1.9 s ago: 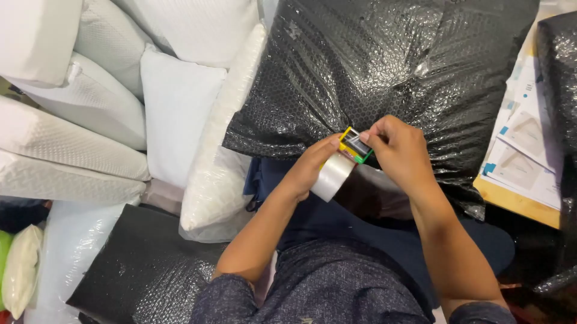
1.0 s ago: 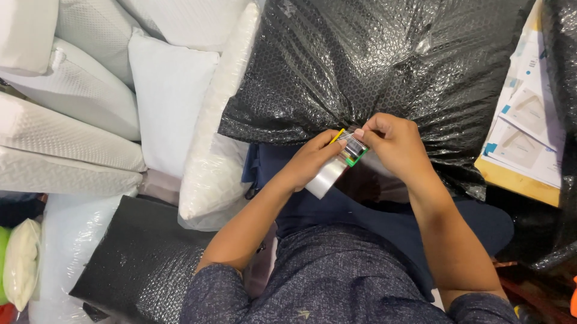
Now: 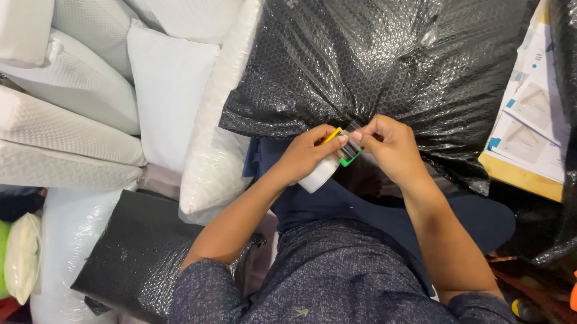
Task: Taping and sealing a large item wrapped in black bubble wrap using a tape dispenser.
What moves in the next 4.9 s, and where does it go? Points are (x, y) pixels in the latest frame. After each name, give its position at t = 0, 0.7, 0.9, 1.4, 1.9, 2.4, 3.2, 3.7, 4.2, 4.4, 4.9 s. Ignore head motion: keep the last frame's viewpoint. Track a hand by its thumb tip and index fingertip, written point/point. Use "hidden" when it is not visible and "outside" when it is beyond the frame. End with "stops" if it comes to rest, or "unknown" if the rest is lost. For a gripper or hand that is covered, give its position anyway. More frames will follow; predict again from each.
tape dispenser with clear tape roll: (330, 164) (329, 168) (330, 168) (331, 167) (335, 167) (341, 170) (371, 172) (400, 168) (449, 190) (491, 181) (508, 199)
short strip of clear tape: hidden hidden hidden hidden hidden hidden hidden hidden (434, 163) (472, 177) hidden
left hand: (344, 139)/(343, 141) (343, 144)/(345, 140) (341, 147)/(343, 145) (343, 152)/(343, 144) (347, 158)/(346, 148) (352, 164)/(353, 152) (379, 177)/(377, 159) (408, 173)/(403, 154) (454, 206)/(453, 176) (491, 189)/(496, 164) (535, 177)/(548, 172)
right hand: (354, 134)/(360, 139) (356, 138)/(361, 144) (355, 141)/(356, 144) (353, 139)/(354, 143) (356, 148)/(359, 149) (361, 151)/(363, 154) (376, 164)/(381, 164) (398, 159)/(403, 160) (436, 162)/(438, 165) (480, 170)/(481, 173) (499, 209)/(503, 202)

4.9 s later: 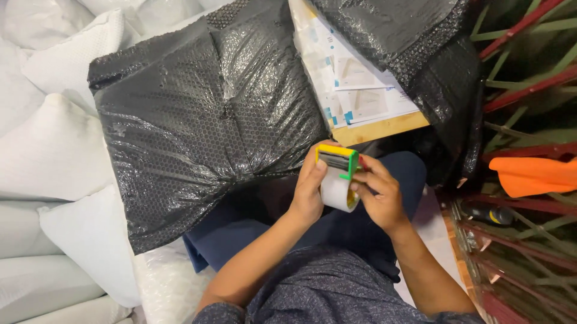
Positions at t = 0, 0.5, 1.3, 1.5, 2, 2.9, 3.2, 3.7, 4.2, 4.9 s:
tape dispenser with clear tape roll: (337, 178) (386, 123) (391, 111) stops
large package in black bubble wrap: (206, 112) (206, 112) (206, 112) (206, 112) (206, 112) (206, 112) (206, 112) (215, 118) (212, 120) (211, 123)
short strip of clear tape: hidden hidden (340, 165) (328, 170) (297, 178) (305, 187) (316, 197) (355, 170) (337, 141) (335, 129)
left hand: (321, 162)/(338, 146) (296, 162)/(303, 129) (334, 182)/(320, 154) (327, 174)/(323, 167) (287, 169)/(287, 163) (300, 188)/(300, 183) (312, 195)/(314, 189) (328, 192)/(319, 162) (325, 167)/(314, 158) (313, 144)/(309, 140)
right hand: (350, 184)/(350, 176) (393, 127)/(393, 122) (344, 158)/(346, 143) (328, 167)/(329, 150) (325, 219)/(313, 165) (309, 190)/(309, 183) (316, 204)/(315, 192) (351, 174)/(362, 171) (336, 141)/(351, 132) (333, 132)/(349, 115)

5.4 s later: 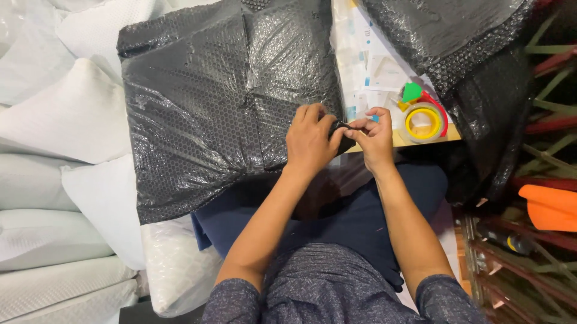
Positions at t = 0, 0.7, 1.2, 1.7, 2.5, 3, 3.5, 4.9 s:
short strip of clear tape: (347, 128) (342, 125) (340, 123) (344, 121) (352, 120) (338, 119) (333, 118) (340, 119)
left hand: (342, 128)/(332, 121) (337, 129)/(328, 127) (333, 125)/(326, 130) (331, 124)/(323, 128) (328, 123)/(322, 127) (327, 122)/(322, 128) (326, 123)/(321, 127) (331, 120)/(320, 99)
right hand: (345, 131)/(368, 115) (345, 126)/(368, 111) (341, 122)/(365, 110) (346, 121)/(367, 110) (356, 116)/(361, 117) (340, 122)/(347, 119) (336, 123)/(345, 119) (340, 124)/(353, 119)

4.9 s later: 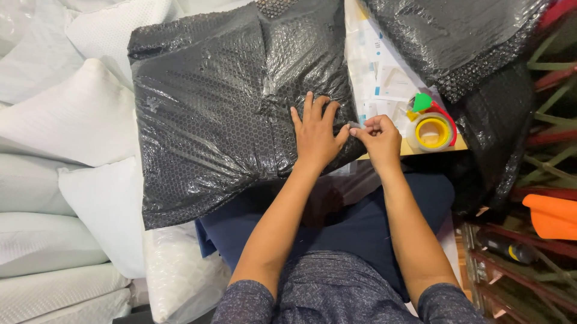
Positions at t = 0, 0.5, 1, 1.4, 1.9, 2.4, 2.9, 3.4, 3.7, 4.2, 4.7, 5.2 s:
large package in black bubble wrap: (242, 106) (240, 105) (238, 105) (241, 106) (243, 105) (252, 103) (242, 101) (252, 97) (242, 105) stops
left hand: (346, 127)/(337, 107) (343, 127)/(336, 106) (346, 128)/(335, 106) (349, 126)/(336, 106) (347, 126)/(334, 107) (268, 122)/(262, 106) (148, 205)/(154, 195) (171, 208)/(173, 195) (184, 211)/(171, 200) (187, 236)/(184, 220) (178, 221)/(180, 215) (173, 213)/(174, 211)
right hand: (353, 132)/(365, 127) (352, 127)/(361, 126) (356, 126)/(365, 128) (370, 127)/(373, 128) (336, 161)/(354, 128) (333, 161)/(348, 129) (345, 128)/(355, 109) (329, 124)/(335, 110) (254, 199)/(240, 190) (251, 183)/(246, 187) (255, 183)/(253, 183) (260, 185)/(254, 180)

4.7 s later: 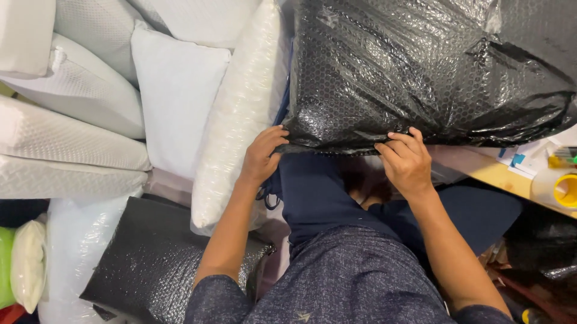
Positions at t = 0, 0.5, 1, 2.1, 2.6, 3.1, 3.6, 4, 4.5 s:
tape dispenser with clear tape roll: (558, 183) (558, 183) (558, 183) (558, 183) (558, 183) (563, 174) (504, 187) (439, 191) (423, 198)
large package in black bubble wrap: (431, 61) (425, 60) (426, 58) (442, 49) (459, 43) (514, 91) stops
left hand: (281, 145)/(289, 141) (281, 134)/(285, 134) (280, 117)/(288, 120) (289, 111)/(293, 121) (288, 112)/(292, 118) (286, 123)/(286, 112) (433, 183)/(442, 159) (461, 193)/(451, 157) (448, 216)/(437, 162)
right hand: (380, 147)/(379, 147) (380, 151)/(381, 144) (383, 144)/(387, 142) (365, 150)/(387, 136) (409, 146)/(415, 146) (572, 184)/outside (516, 191)/(534, 186) (486, 200)/(489, 180) (454, 186)/(464, 186)

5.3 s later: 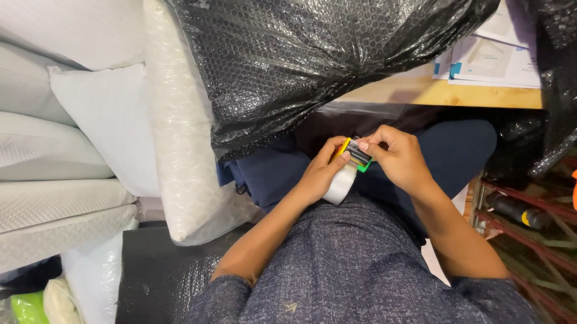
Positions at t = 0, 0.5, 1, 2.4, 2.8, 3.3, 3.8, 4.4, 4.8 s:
left hand: (350, 153)/(350, 138) (354, 152)/(356, 139) (355, 154)/(357, 138) (356, 145)/(359, 125) (355, 148)/(361, 141) (358, 150)/(362, 144) (360, 156)/(365, 151) (353, 158)/(354, 149) (354, 163)/(356, 151)
right hand: (362, 145)/(368, 148) (367, 141)/(371, 145) (368, 139)/(372, 144) (366, 129)/(370, 135) (367, 139)/(370, 143) (365, 140)/(369, 146) (368, 142)/(371, 148) (369, 151)/(364, 144) (363, 151)/(361, 153)

